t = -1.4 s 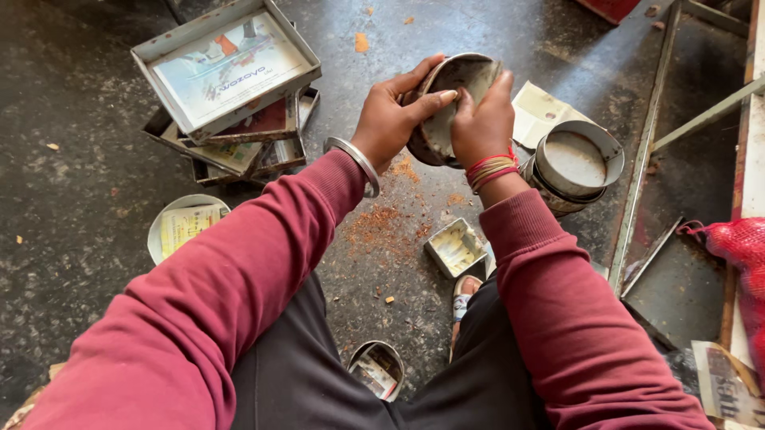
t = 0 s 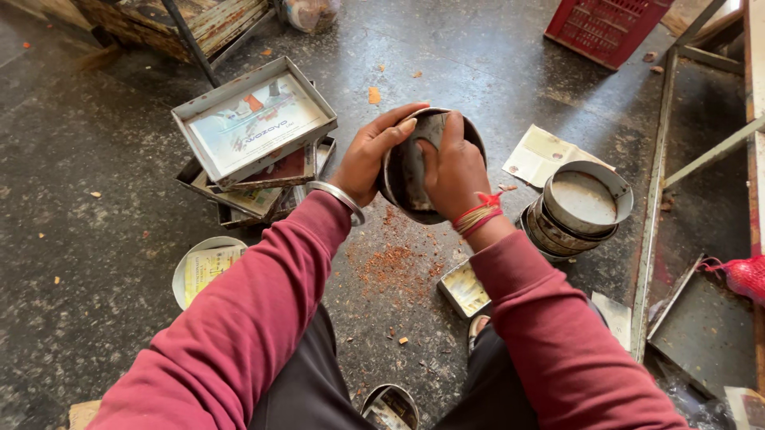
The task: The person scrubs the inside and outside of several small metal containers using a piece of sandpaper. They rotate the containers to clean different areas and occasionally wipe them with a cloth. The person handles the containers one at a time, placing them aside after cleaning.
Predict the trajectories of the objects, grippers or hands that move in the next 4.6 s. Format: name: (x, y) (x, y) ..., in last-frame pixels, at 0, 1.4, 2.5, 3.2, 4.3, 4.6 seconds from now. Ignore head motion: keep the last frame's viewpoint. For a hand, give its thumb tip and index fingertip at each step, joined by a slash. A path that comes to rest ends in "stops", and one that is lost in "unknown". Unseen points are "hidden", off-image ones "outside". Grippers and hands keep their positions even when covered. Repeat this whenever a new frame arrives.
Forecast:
round rusty metal tin: (433, 165) (432, 169) (424, 190) (395, 245) (380, 169) (368, 172)
flat rectangular metal scraper: (423, 161) (419, 164) (405, 185) hidden (481, 150) (474, 143)
left hand: (411, 125)/(430, 105) (389, 94)/(431, 114) (410, 133)/(430, 117) (420, 193)/(436, 174) (392, 198)/(420, 126) (374, 190)/(413, 130)
right hand: (423, 140)/(447, 119) (414, 147)/(433, 130) (405, 175)/(417, 150) (384, 263)/(379, 259) (486, 120)/(497, 125) (476, 118)/(483, 118)

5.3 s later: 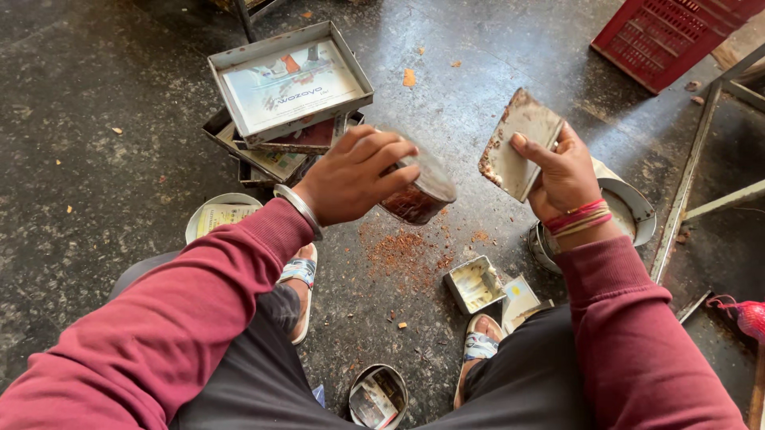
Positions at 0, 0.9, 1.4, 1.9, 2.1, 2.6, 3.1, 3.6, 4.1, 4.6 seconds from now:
round rusty metal tin: (409, 179) (396, 174) (390, 137) (425, 192) (437, 211) (424, 213) (422, 206) (451, 187) (477, 194) (491, 174)
flat rectangular metal scraper: (522, 145) (637, 81) (521, 161) (436, 333) (395, 346) stops
small whitish wad of cloth: hidden hidden hidden hidden hidden hidden hidden (519, 169) (469, 201) (469, 198)
left hand: (394, 179)/(412, 164) (366, 143)/(390, 115) (326, 123)/(342, 83) unknown
right hand: (523, 136)/(533, 113) (611, 122)/(619, 99) (504, 167)/(507, 167) (440, 336)/(440, 330) (424, 322)/(422, 316) (453, 295)/(471, 276) (457, 269)/(470, 269) (559, 137)/(525, 155) (479, 234)/(457, 201) (483, 222)/(466, 184)

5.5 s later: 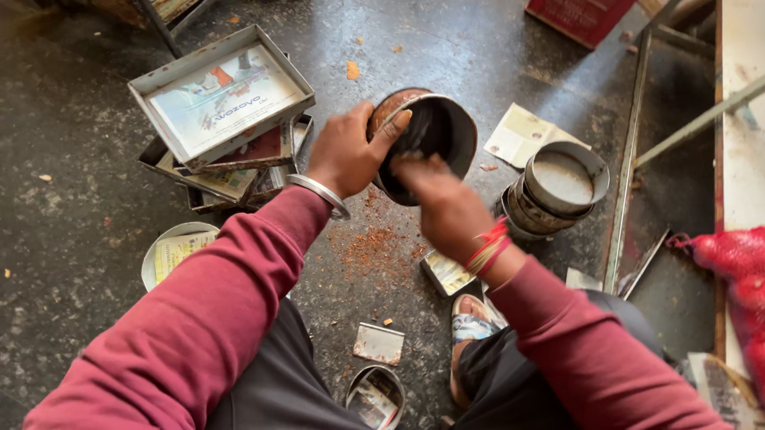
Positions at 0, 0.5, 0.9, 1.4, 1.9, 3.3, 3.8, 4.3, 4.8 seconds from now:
small whitish wad of cloth: (404, 161) (435, 137) (428, 139) (429, 160) (429, 179) (448, 181) (440, 169) (446, 168) (447, 166)
left hand: (412, 118)/(383, 126) (421, 126)/(387, 131) (410, 118)/(375, 121) (414, 122)/(376, 122) (413, 120)/(376, 123) (404, 114)/(368, 117) stops
right hand: (432, 194)/(397, 161) (448, 172)/(430, 133) (446, 156)/(429, 138) (429, 185)/(453, 176) (419, 197)/(417, 176) (459, 140)/(451, 179) (429, 181)/(435, 176) (425, 176)/(436, 171) (424, 177)/(441, 171)

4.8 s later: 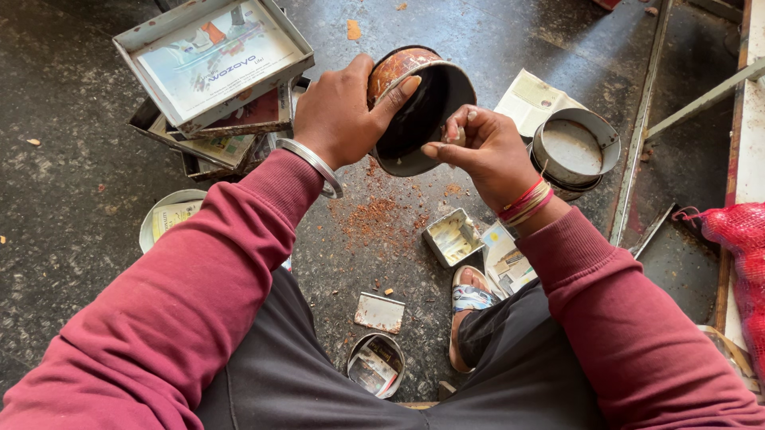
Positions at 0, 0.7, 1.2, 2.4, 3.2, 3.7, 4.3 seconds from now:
round rusty metal tin: (421, 111) (420, 112) (420, 113) (420, 118) (419, 121) (417, 123) (416, 127)
small whitish wad of cloth: (455, 137) (451, 139) hidden (454, 147) (444, 152) (437, 155) (452, 160)
right hand: (431, 149)/(449, 143) (433, 149)/(441, 146) (425, 161)/(447, 151) (440, 140)/(453, 141) (423, 161)/(444, 155) (451, 118)/(418, 142) (438, 133)/(441, 157)

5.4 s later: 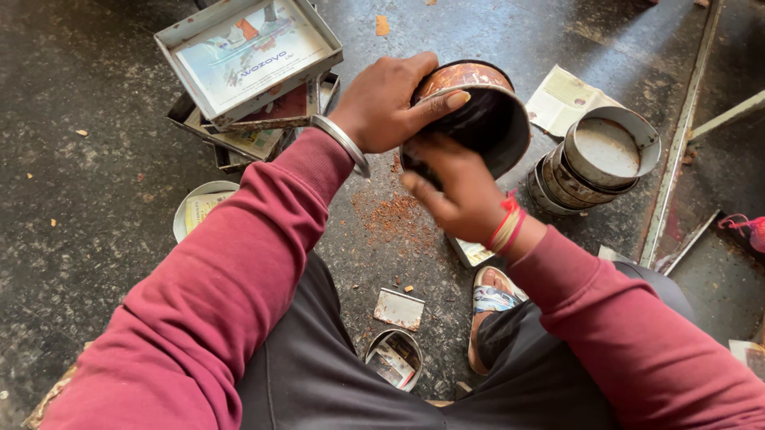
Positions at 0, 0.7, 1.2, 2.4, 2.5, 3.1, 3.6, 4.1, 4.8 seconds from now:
round rusty metal tin: (467, 119) (453, 129) (463, 106) (479, 105) (452, 117) (480, 109) (447, 103) (455, 106) (444, 108)
left hand: (462, 102)/(428, 87) (455, 104)/(415, 84) (465, 97)/(420, 65) (469, 73)/(426, 46) (458, 78)/(415, 50) (472, 77)/(452, 62) (444, 76)/(431, 51) (457, 83)/(433, 54) (460, 83)/(436, 47)
right hand: (413, 174)/(408, 152) (437, 219)/(439, 188) (415, 187)/(416, 155) (413, 172)/(414, 133) (412, 181)/(403, 154) (415, 160)/(415, 128) (414, 194)/(414, 160) (411, 194)/(419, 155) (398, 218)/(404, 194)

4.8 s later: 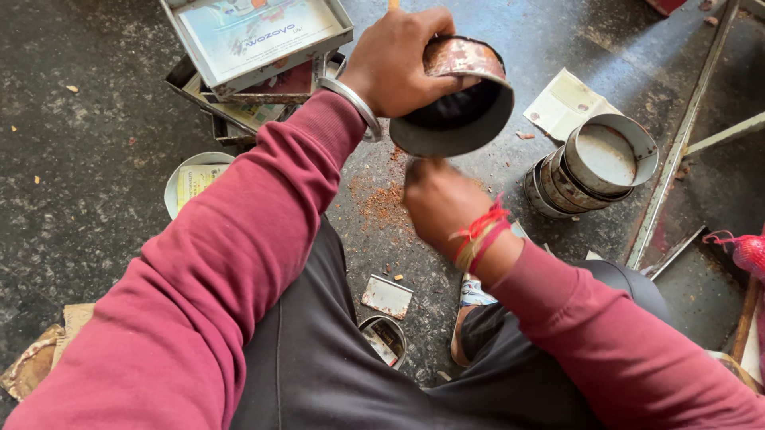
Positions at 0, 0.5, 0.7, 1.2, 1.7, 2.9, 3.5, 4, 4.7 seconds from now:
round rusty metal tin: (453, 97) (468, 77) (471, 80) (479, 47) (471, 68) (462, 104) (431, 108) (414, 121) (442, 116)
left hand: (471, 72)/(449, 34) (477, 50)/(440, 29) (465, 28)/(437, 38) (465, 33)/(446, 26) (464, 53)/(435, 36) (475, 90)/(435, 66) (448, 92)/(406, 70) (436, 88)/(419, 59) (450, 71)/(454, 59)
right hand: (400, 206)/(408, 183) (410, 179)/(414, 138) (413, 152)/(410, 101) (427, 117)/(420, 95) (408, 159)/(406, 121) (390, 166)/(405, 120) (410, 178)/(398, 157) (400, 178)/(393, 165) (409, 203)/(415, 177)

